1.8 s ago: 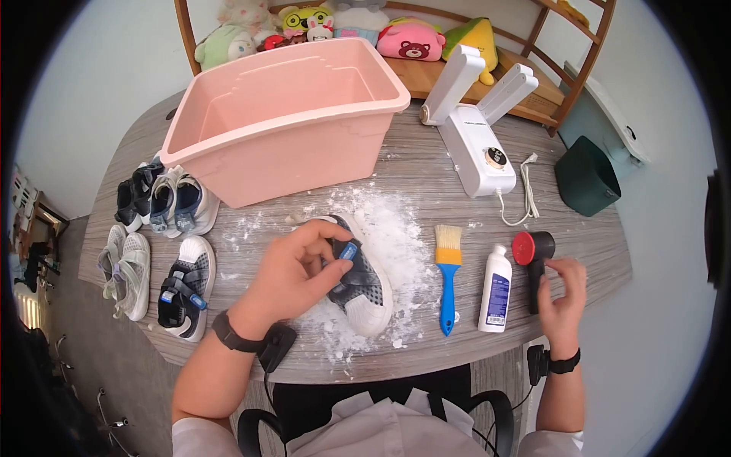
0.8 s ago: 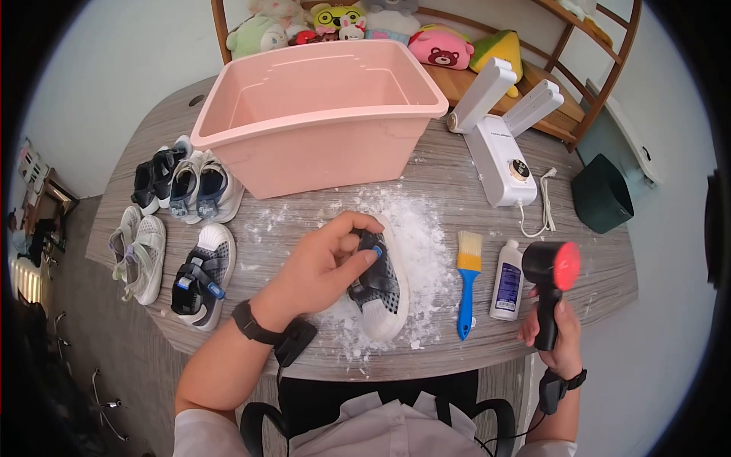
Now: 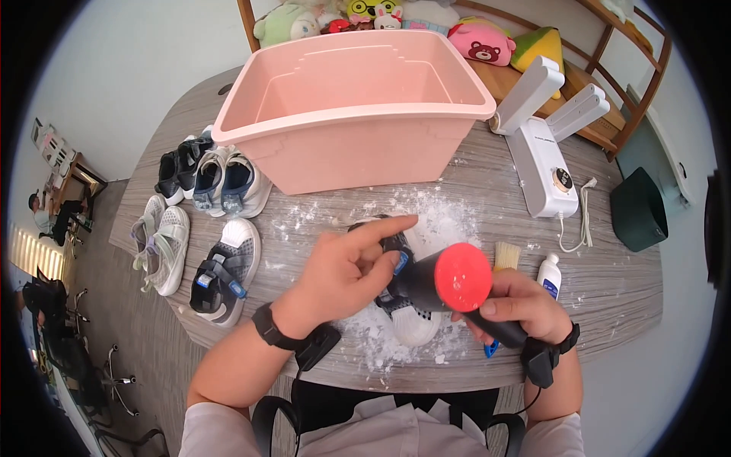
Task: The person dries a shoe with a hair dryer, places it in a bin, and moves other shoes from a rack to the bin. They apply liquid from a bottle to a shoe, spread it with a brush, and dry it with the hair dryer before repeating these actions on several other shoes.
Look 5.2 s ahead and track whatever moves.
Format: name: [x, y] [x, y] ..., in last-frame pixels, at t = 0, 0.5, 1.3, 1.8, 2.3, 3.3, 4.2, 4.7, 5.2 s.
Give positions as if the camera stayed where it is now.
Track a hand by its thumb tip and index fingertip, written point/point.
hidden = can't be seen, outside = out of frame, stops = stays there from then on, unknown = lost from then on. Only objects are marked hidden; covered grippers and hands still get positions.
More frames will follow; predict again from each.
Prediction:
black and red hair dryer: [457, 288] [458, 281] [467, 265] [465, 264] [445, 302] [460, 276] [476, 271] [473, 258] [483, 244]
dark checkered sneaker with white toe: [395, 286] [402, 284] [404, 296] [400, 310] [391, 340] [387, 315] [385, 253] [382, 242] [397, 237]
left hand: [390, 259]/[407, 219] [397, 267]/[412, 221] [393, 267]/[410, 230] [389, 297]/[414, 244] [382, 322]/[434, 233] [399, 292]/[418, 221] [397, 290]/[436, 228] [399, 279]/[405, 222] [408, 284]/[404, 205]
right hand: [482, 309]/[457, 311] [480, 302]/[461, 308] [485, 288]/[458, 299] [492, 279]/[460, 293] [469, 329]/[453, 316] [483, 293]/[464, 300] [508, 288]/[473, 292] [505, 272]/[465, 281] [517, 258]/[469, 275]

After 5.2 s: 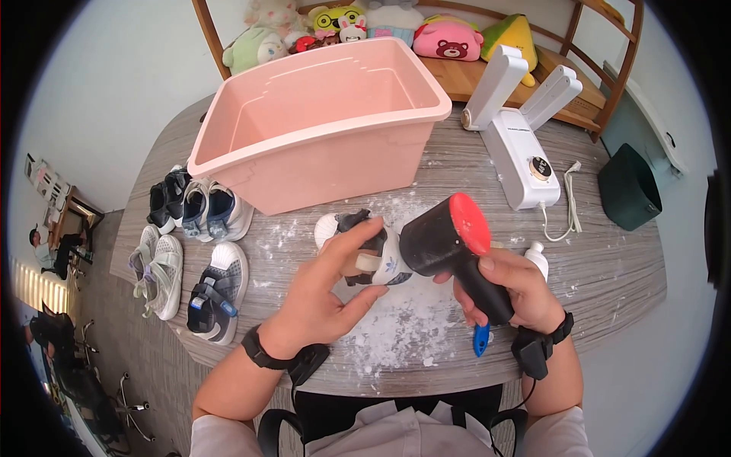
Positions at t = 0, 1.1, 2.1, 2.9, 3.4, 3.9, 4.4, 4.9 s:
black and red hair dryer: [452, 246] [437, 262] [432, 280] [447, 254] [447, 248] [440, 269] [469, 230] [457, 253]
dark checkered sneaker with white toe: [363, 248] [366, 235] [397, 230] [394, 240] [394, 251] [393, 248] [392, 255] [397, 256]
left hand: [381, 291]/[365, 217] [383, 300]/[371, 298] [383, 298]/[365, 289] [380, 294]/[356, 290] [379, 301]/[353, 296] [377, 293]/[350, 288] [355, 288]/[354, 278] [366, 290]/[383, 266]
right hand: [485, 257]/[442, 278] [458, 275]/[437, 292] [453, 298]/[442, 306] [466, 268]/[449, 280] [464, 264]/[448, 274] [464, 279]/[456, 291] [485, 246]/[468, 260] [478, 265]/[473, 281]

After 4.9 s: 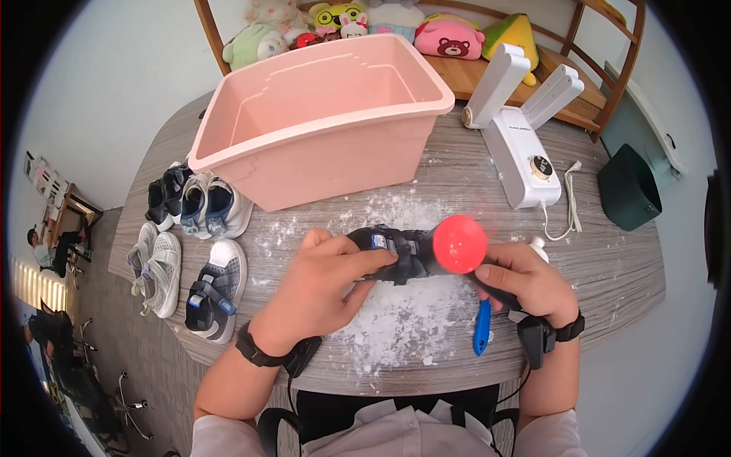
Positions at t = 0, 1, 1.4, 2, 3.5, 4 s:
black and red hair dryer: [458, 251] [461, 247] [459, 250] [457, 259] [444, 266] [443, 263]
dark checkered sneaker with white toe: [397, 254] [393, 260] [394, 260] [391, 272] [378, 297] [381, 302]
left hand: [367, 288]/[383, 264] [361, 277]/[398, 238] [364, 283]/[386, 227] [373, 295]/[390, 233] [379, 296]/[367, 294] [383, 315]/[371, 295]
right hand: [479, 264]/[474, 280] [478, 255]/[473, 274] [477, 267]/[463, 284] [476, 269]/[467, 287] [468, 281]/[446, 290] [463, 288]/[448, 286]

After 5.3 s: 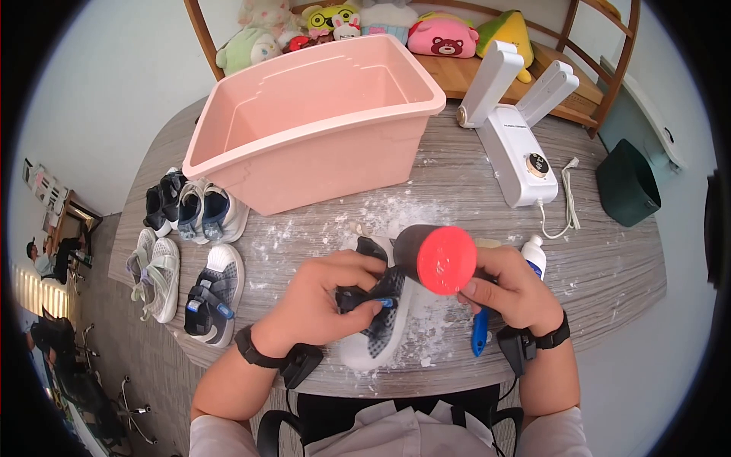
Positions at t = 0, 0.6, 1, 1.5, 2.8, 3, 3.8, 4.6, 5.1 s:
black and red hair dryer: [440, 263] [457, 259] [462, 255] [452, 289] [424, 303] [427, 279] [446, 245] [584, 269] [575, 264]
dark checkered sneaker with white toe: [376, 304] [379, 296] [375, 288] [358, 312] [358, 288] [358, 290] [371, 322] [165, 291] [172, 294]
left hand: [374, 310]/[374, 294] [358, 335]/[355, 325] [368, 331]/[376, 325] [374, 365]/[369, 353] [366, 355]/[360, 343] [365, 359]/[359, 349] [359, 383]/[360, 371] [174, 340]/[172, 328] [179, 339]/[173, 323]
right hand: [459, 284]/[449, 280] [493, 274]/[460, 288] [496, 272]/[460, 273] [484, 303]/[466, 315] [449, 312]/[439, 325] [448, 292]/[438, 303] [462, 263]/[458, 279] [586, 292]/[593, 284] [578, 291]/[587, 277]

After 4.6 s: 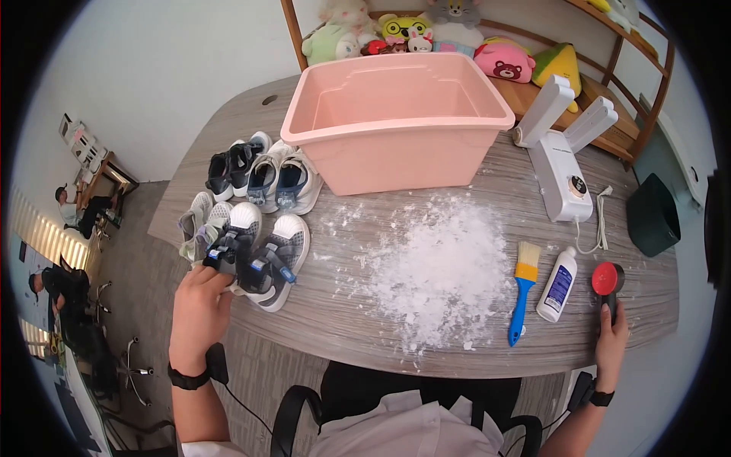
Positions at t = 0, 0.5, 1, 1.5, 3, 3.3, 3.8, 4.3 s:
dark checkered sneaker with white toe: [232, 246] [237, 251] [243, 244] [243, 244] [285, 254] stops
dark checkered sneaker with white toe: [275, 263] [275, 263] [275, 263] [330, 290] [626, 75] [610, 77] [615, 79] [611, 62]
left hand: [227, 296]/[229, 283] [232, 296]/[230, 279] [276, 337]/[263, 283] [302, 339]/[293, 320] [271, 298]/[248, 261] [287, 299]/[263, 260] [287, 300]/[264, 265] [288, 302]/[267, 267]
right hand: [607, 305]/[613, 300] [600, 302]/[609, 292] [588, 310]/[604, 284] [558, 320]/[567, 290] [613, 61]/[635, 84] [596, 67]/[621, 89] [598, 79]/[622, 85] [600, 54]/[610, 62]

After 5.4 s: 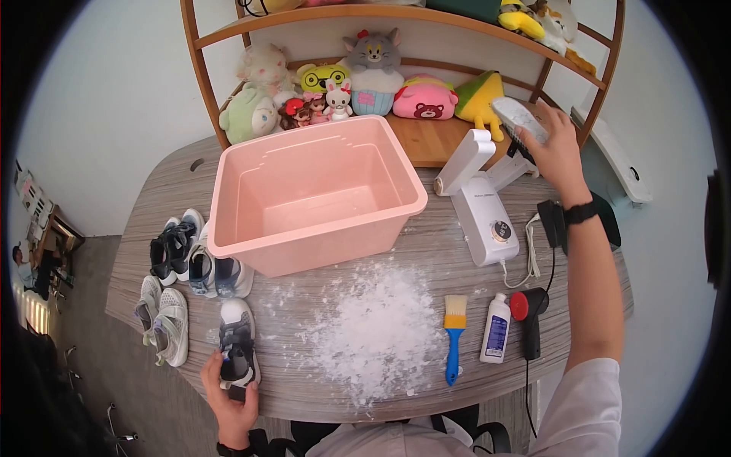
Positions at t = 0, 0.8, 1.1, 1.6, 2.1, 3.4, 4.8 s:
dark checkered sneaker with white toe: [520, 126] [504, 141] [504, 141] [504, 141] [504, 141] [504, 141] [525, 126]
white two-armed shoe dryer: [484, 213] [480, 213] [481, 210] [490, 224] [496, 234] [496, 235] [491, 228]
right hand: [517, 135]/[540, 108] [472, 142]/[490, 142] [481, 150]/[494, 133] [496, 197]/[506, 179] [503, 200]/[508, 185] [506, 200]/[509, 184] [526, 143]/[537, 148]

